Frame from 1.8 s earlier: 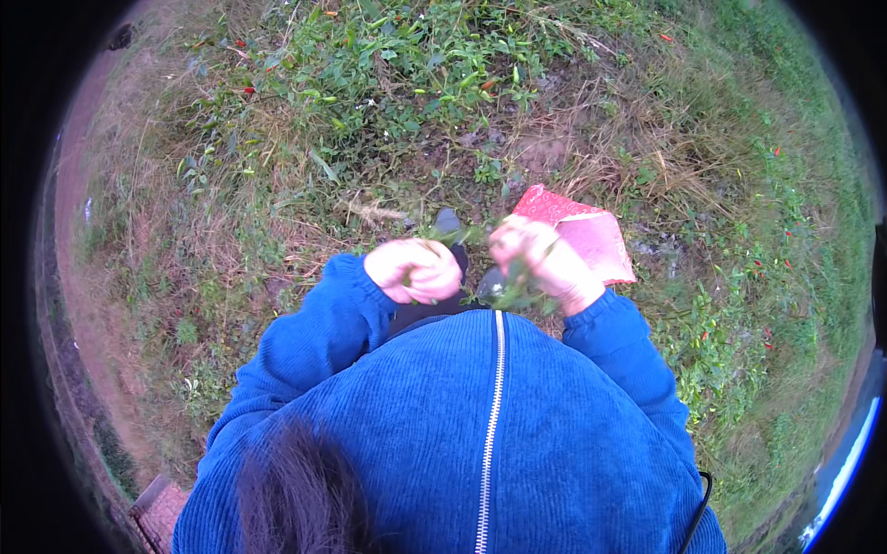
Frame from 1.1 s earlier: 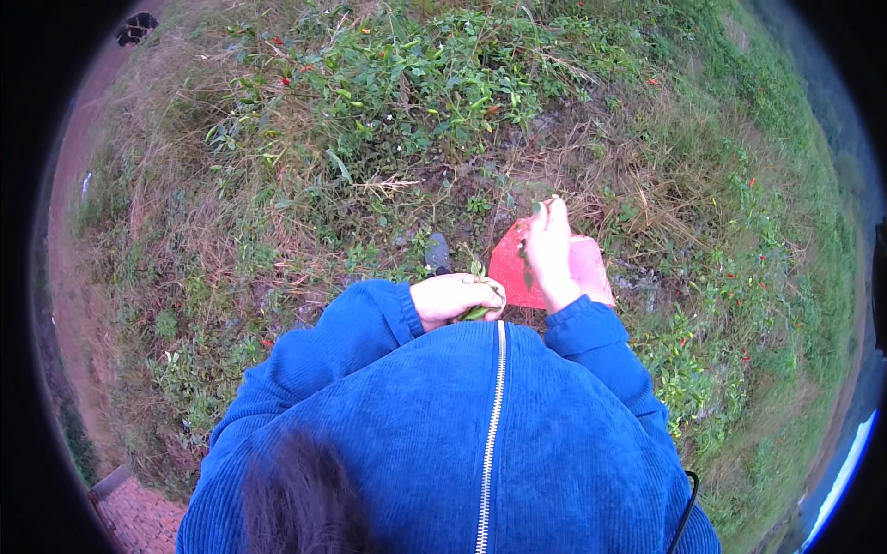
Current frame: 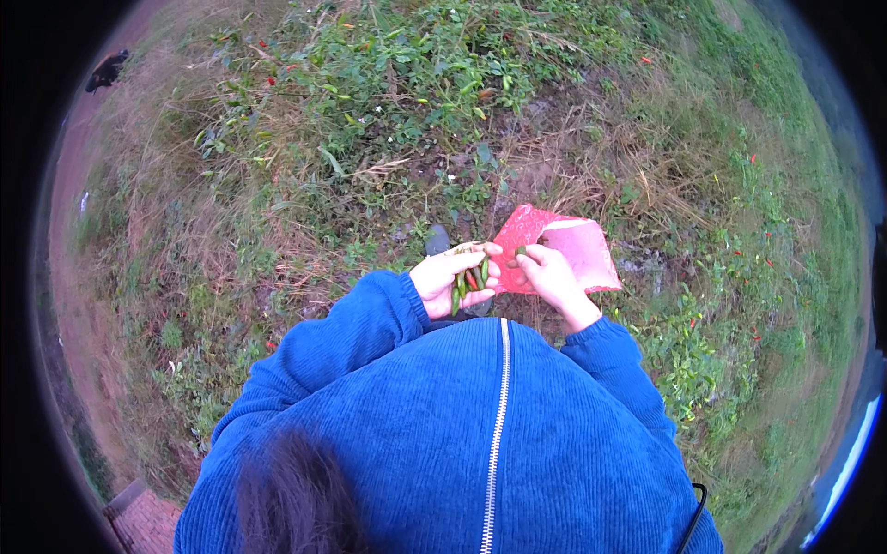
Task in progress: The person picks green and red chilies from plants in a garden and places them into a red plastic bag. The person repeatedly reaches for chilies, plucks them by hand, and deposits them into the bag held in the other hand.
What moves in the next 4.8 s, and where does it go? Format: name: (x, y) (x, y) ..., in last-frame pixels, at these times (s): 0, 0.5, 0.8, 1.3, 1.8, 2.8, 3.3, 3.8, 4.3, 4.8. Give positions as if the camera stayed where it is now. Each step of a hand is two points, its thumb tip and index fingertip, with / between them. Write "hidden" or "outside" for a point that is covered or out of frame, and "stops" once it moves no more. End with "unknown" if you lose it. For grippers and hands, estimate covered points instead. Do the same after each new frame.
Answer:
handful of chilies: (470, 280) (545, 266) (569, 250) hidden hidden hidden hidden hidden hidden hidden
leafy chili branch: hidden hidden hidden hidden hidden (383, 139) (402, 134) (415, 100) (412, 108) (407, 119)
left hand: (479, 250)/(493, 255) (554, 244)/(563, 252) (574, 231)/(560, 238) (421, 232)/(428, 240) (295, 176)/(306, 169) (380, 154)/(388, 155) (385, 156)/(373, 138) (373, 120)/(362, 108) (375, 129)/(383, 129) (394, 149)/(401, 150)
right hand: (520, 260)/(515, 256) (554, 330)/(543, 329) (558, 352)/(547, 350) (563, 376)/(566, 378) (486, 194)/(483, 182) (384, 146)/(379, 138) (399, 149)/(394, 149) (424, 143)/(413, 141) (401, 134)/(397, 134) (391, 148)/(406, 138)

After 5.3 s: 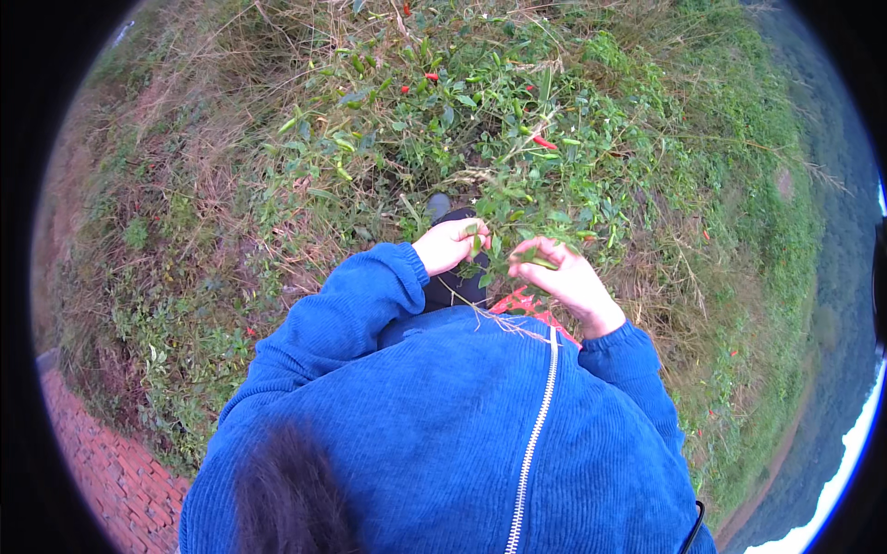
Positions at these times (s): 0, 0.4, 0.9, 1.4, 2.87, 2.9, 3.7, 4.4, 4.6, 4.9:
leafy chili branch: (510, 226) (515, 232) (518, 238) (521, 239) (518, 254) (518, 254) (529, 246) (488, 229) (386, 216) (336, 207)
handful of green chilies: (543, 263) (545, 270) hidden hidden hidden hidden (575, 298) (576, 303) (577, 305) (579, 316)
left hand: (483, 241)/(487, 244) (487, 229)/(498, 225) (475, 246)/(493, 235) (488, 247)/(489, 245) (498, 241)/(498, 246) (499, 242)/(498, 247) (521, 257)/(517, 250) (475, 258)/(479, 254) (362, 251)/(361, 245) (380, 274)/(371, 266)
right hand: (523, 264)/(521, 253) (539, 244)/(524, 240) (512, 244)/(505, 244) (524, 261)/(518, 261) (534, 249)/(532, 256) (526, 253)/(528, 260) (562, 263)/(560, 271) (532, 295)/(523, 303) (578, 280)/(561, 268) (582, 283)/(570, 277)

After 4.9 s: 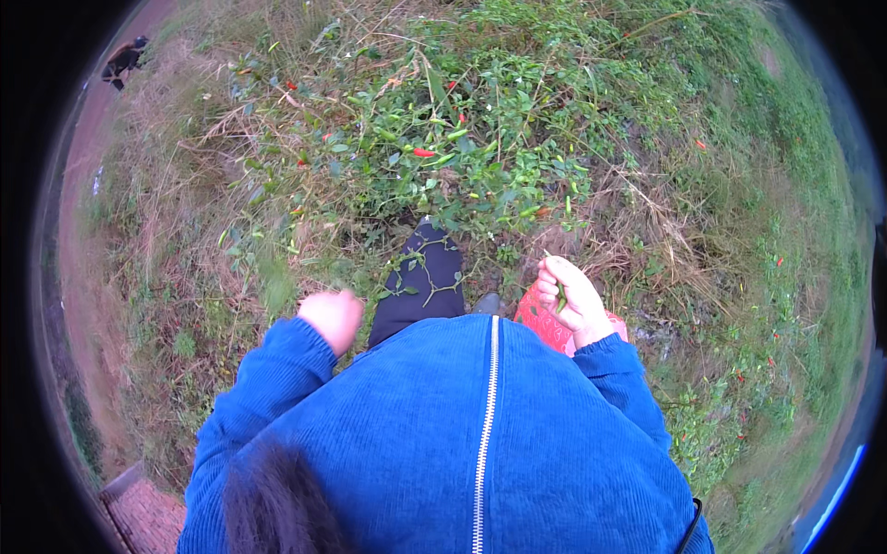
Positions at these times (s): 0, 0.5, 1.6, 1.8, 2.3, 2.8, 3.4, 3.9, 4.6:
handful of green chilies: (560, 295) hidden (552, 296) (553, 292) (594, 279) (600, 300) (605, 324) (552, 339) hidden
left hand: (355, 321)/(347, 317) (490, 223)/(478, 224) (504, 218)/(507, 215) (495, 199)/(496, 201) (494, 173)/(496, 165) (541, 264)/(543, 256) (553, 270)/(552, 265) (535, 310)/(530, 298) (575, 266)/(583, 281)
right hand: (550, 260)/(537, 258) (533, 214)/(542, 211) (550, 257)/(536, 259) (549, 253)/(540, 251) (599, 238)/(590, 225) (554, 270)/(559, 264) (625, 287)/(609, 302) (558, 302)/(543, 317) (566, 285)/(561, 290)

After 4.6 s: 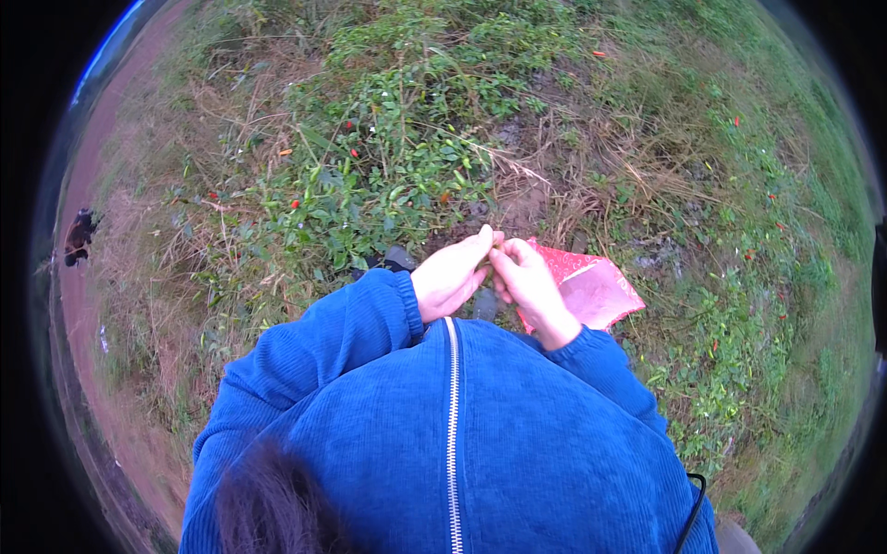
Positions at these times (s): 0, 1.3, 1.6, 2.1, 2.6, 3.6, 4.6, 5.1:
leafy chili sprig: hidden (455, 199) (438, 205) (416, 211) (462, 271) (516, 167) (571, 181) (619, 179)
left hand: (485, 231)/(510, 240) (446, 223)/(433, 221) (430, 231)/(423, 236) (420, 246)/(417, 253) (443, 247)/(448, 253) (475, 245)/(524, 225) (471, 283)/(469, 279) (481, 217)/(486, 224)
right hand: (494, 251)/(494, 259) (457, 228)/(457, 217) (445, 231)/(440, 229) (437, 246)/(432, 242) (460, 251)/(455, 235) (562, 221)/(559, 221) (614, 213)/(614, 234) (647, 232)/(633, 237)

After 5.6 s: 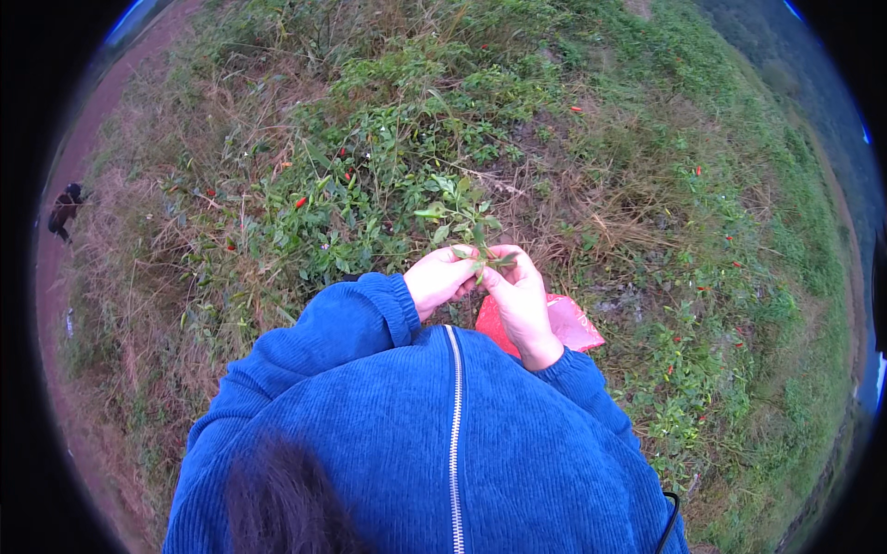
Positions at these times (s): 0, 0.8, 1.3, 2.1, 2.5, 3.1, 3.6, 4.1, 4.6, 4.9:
handful of green chilies: (445, 251) (448, 236) hidden hidden hidden hidden (450, 267) (425, 287) (399, 308) hidden
leafy chili sprig: (464, 219) (547, 223) (481, 228) (501, 233) (488, 246) (492, 255) (509, 249) hidden hidden hidden
left hand: (481, 263)/(487, 270) (480, 242)/(481, 235) (488, 279)/(481, 272) (486, 247)/(488, 256) (446, 220)/(442, 228) (489, 264)/(490, 263) (457, 252)/(462, 265) (461, 310)/(450, 328) (407, 282)/(410, 301) (359, 282)/(363, 293)
right hand: (481, 270)/(487, 253) (552, 260)/(544, 269) (505, 266)/(507, 263) (524, 265)/(526, 266) (527, 271)/(533, 273) (527, 278)/(530, 277) (534, 263)/(541, 234) (458, 285)/(453, 286) (439, 250)/(435, 235) (368, 272)/(367, 246)

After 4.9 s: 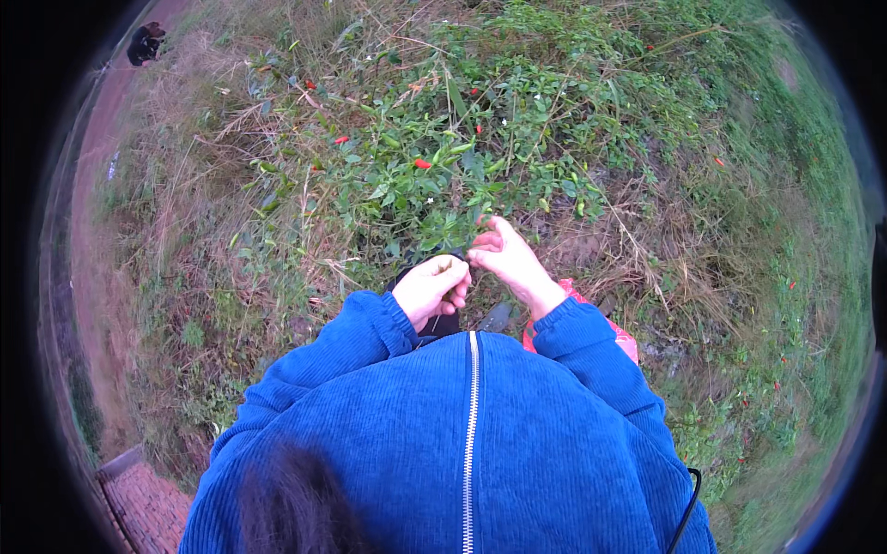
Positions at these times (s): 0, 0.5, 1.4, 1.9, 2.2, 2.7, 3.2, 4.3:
handful of green chilies: hidden hidden (463, 280) hidden hidden hidden hidden (329, 308)
left hand: (465, 265)/(464, 279) (473, 257)/(482, 244) (478, 291)/(481, 293) (454, 284)/(461, 287) (441, 253)/(449, 250) (474, 217)/(473, 225) (446, 242)/(450, 243) (304, 276)/(336, 272)
right hand: (475, 254)/(480, 220) (492, 279)/(483, 268) (496, 291)/(494, 285) (534, 233)/(529, 224) (487, 222)/(485, 216) (494, 237)/(490, 228) (513, 208)/(501, 201) (466, 258)/(449, 254)

